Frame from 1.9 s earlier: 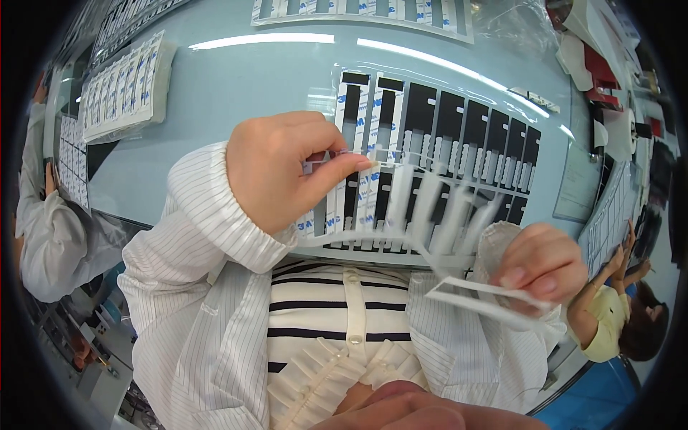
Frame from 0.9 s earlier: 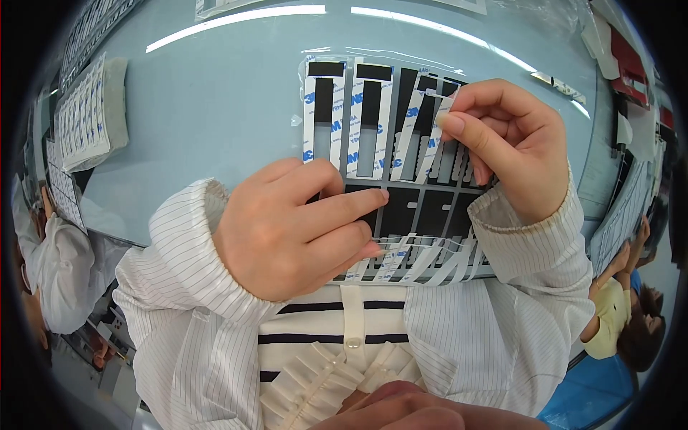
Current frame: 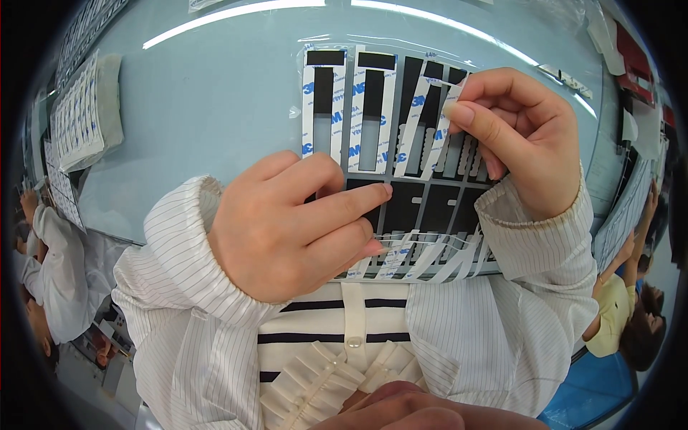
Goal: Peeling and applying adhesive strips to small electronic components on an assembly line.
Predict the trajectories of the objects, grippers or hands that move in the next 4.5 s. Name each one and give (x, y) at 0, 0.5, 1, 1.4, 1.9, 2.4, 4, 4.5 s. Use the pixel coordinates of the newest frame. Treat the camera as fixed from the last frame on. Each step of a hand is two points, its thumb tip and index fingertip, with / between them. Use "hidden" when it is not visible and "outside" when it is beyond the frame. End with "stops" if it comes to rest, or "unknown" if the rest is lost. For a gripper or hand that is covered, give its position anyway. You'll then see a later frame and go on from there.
white 3M adhesive frame: (428, 127) (424, 125) (424, 124) (424, 121) (423, 122) (423, 123) (415, 113) (422, 117)
right hand: (455, 112)/(452, 94) (453, 111)/(450, 94) (452, 110)/(451, 92) (453, 105)/(452, 88) (451, 105)/(449, 90) (450, 106)/(449, 89) (444, 98)/(439, 83) (449, 111)/(446, 91)

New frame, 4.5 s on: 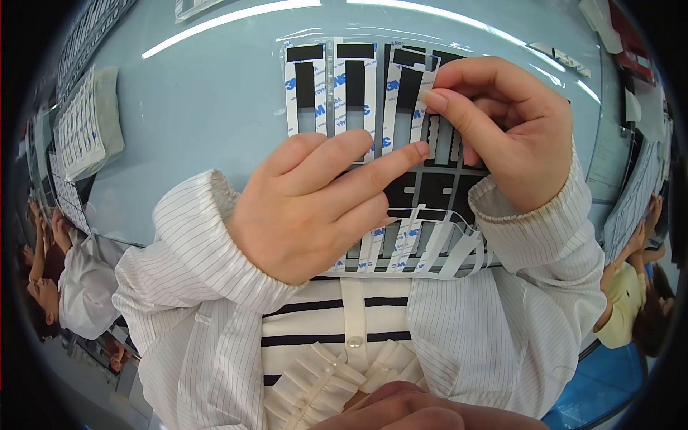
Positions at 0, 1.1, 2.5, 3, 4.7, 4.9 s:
white ladder-like sheet of 3M adhesive frames: (406, 245) (408, 245) (406, 250) (403, 250) (311, 248) (288, 272)
white 3M adhesive frame: (406, 107) (407, 98) (356, 61) stops
left hand: (363, 214)/(347, 209) (360, 224)/(347, 216) (361, 224)/(355, 210) (360, 217)/(350, 208) (274, 240)/(258, 226) (270, 265)/(261, 247)
right hand: (437, 101)/(432, 80) (452, 89)/(443, 72) (431, 132)/(423, 60) (398, 137)/(390, 21) (366, 223)/(357, 206) (319, 257)/(311, 260)

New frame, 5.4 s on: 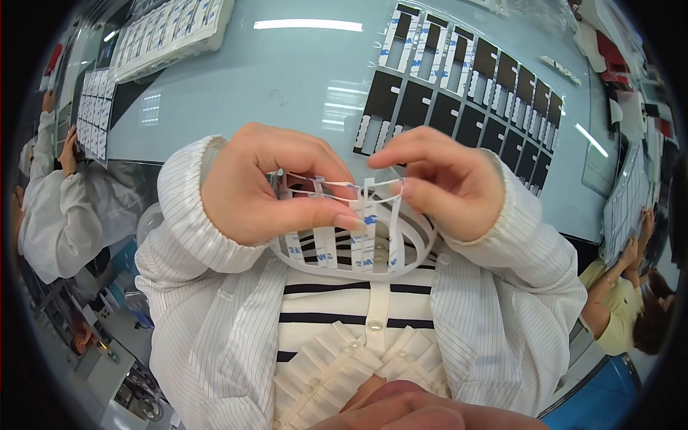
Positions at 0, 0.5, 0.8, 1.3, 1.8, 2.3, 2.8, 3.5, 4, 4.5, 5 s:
white ladder-like sheet of 3M adhesive frames: (355, 228) (337, 219) (364, 195) (378, 181) (352, 195) (361, 213) (367, 217) (370, 215) (371, 214) (376, 217) (381, 218)
white 3M adhesive frame: (382, 228) (377, 217) (390, 226) (373, 273) (435, 143) (382, 127) stops
left hand: (345, 224)/(343, 203) (346, 208)/(339, 192) (341, 178)/(338, 171) (346, 136)/(313, 139) (314, 169)/(310, 160) (331, 203)/(322, 196) (336, 204)/(329, 197) (342, 204)/(330, 200) (336, 195)/(318, 201) (335, 196)/(323, 204) (340, 199)/(329, 205)
right hand: (399, 197)/(375, 180) (403, 235)/(401, 219) (423, 225)/(416, 220) (407, 269)/(400, 269) (452, 156)/(457, 140) (398, 136)/(402, 125) (402, 140)/(405, 128) stops

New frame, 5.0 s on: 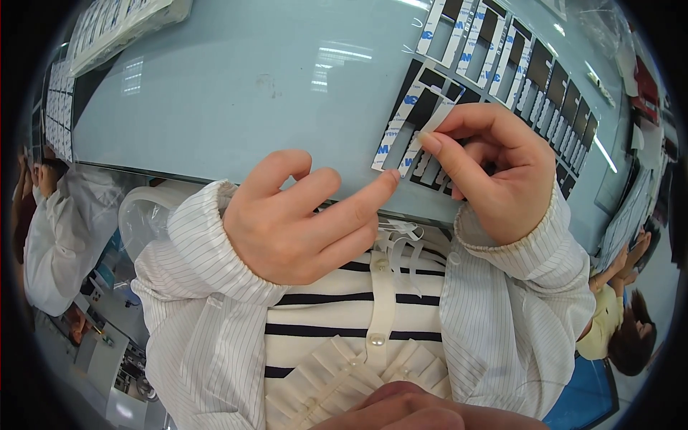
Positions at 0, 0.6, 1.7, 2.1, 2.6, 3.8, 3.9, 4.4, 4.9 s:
white ladder-like sheet of 3M adhesive frames: (393, 236) (399, 239) (407, 226) (408, 225) (405, 228) (404, 245) (402, 244) (387, 277) (383, 264)
white 3M adhesive frame: (412, 128) (412, 127) (407, 114) stops
white 3M adhesive frame: hidden hidden hidden hidden hidden hidden hidden (424, 285) (425, 264)
left hand: (344, 209)/(330, 217) (348, 214)/(336, 217) (362, 206)/(347, 200) (359, 203)/(350, 202) (362, 206)/(349, 197) (357, 221)/(360, 215) (366, 235)/(363, 222) (398, 289)/(398, 268) (404, 265)/(391, 240)
right hand: (434, 143)/(437, 130) (438, 149)/(443, 132) (452, 129)/(466, 103) (436, 175)/(431, 118) (436, 159)/(429, 88) (452, 228)/(441, 209) (452, 233)/(444, 225) (412, 262)/(394, 246) (442, 273)/(443, 257)

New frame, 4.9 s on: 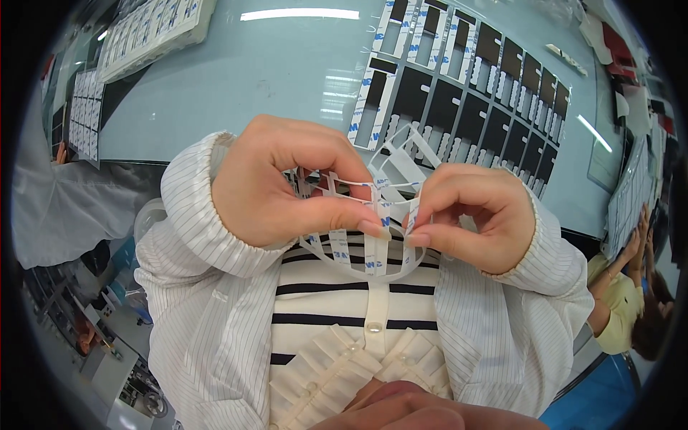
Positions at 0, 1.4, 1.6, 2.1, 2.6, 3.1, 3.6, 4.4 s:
white ladder-like sheet of 3M adhesive frames: (355, 231) (386, 224) (387, 217) (387, 216) (394, 210) (385, 214) stops
white 3M adhesive frame: (396, 231) (468, 145) (438, 124) (414, 129) (416, 124) (407, 127) stops
left hand: (370, 226)/(357, 204) (351, 192)/(322, 173) (355, 215)/(331, 198) (355, 215)/(324, 206) (360, 207)/(327, 203) (351, 214)/(317, 211) (348, 216)/(313, 214) (357, 222)/(312, 214)
right hand: (418, 246)/(416, 227) (492, 161)/(494, 142) (454, 126)/(453, 112) (428, 144)/(430, 131) (430, 140)/(433, 128) (422, 144)/(424, 132) stops

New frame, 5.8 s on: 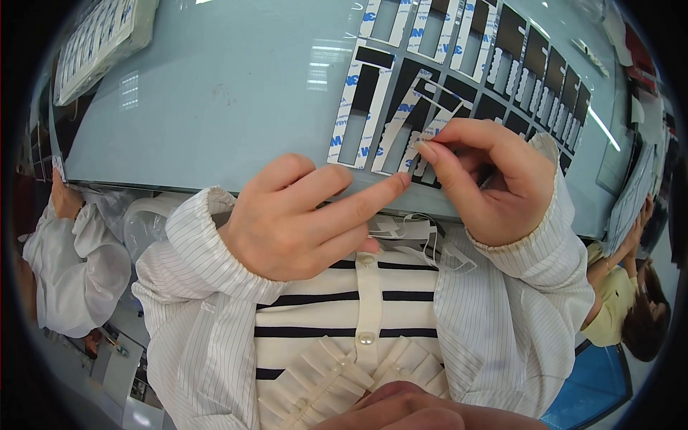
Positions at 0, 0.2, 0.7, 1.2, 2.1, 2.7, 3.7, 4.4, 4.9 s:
white ladder-like sheet of 3M adhesive frames: (398, 229) (398, 229) (408, 234) (407, 252) (410, 259) (406, 265) (393, 262) (368, 260) (368, 274)
white 3M adhesive frame: (414, 127) (411, 125) (411, 123) (401, 127) (394, 131) stops
left hand: (366, 236)/(360, 201) (367, 240)/(349, 213) (373, 249)/(329, 231) (373, 240)/(326, 222) (372, 230)/(349, 202) (358, 239)/(339, 211) (343, 242)/(312, 231) (358, 268)/(349, 247) (373, 290)/(371, 258)
right hand: (430, 152)/(437, 139) (435, 143)/(441, 127) (436, 134)/(443, 123) (425, 137)/(434, 127) (427, 191)/(418, 128) (431, 173)/(427, 93) (449, 215)/(451, 132) (439, 250)/(426, 239) (402, 245)/(378, 222)

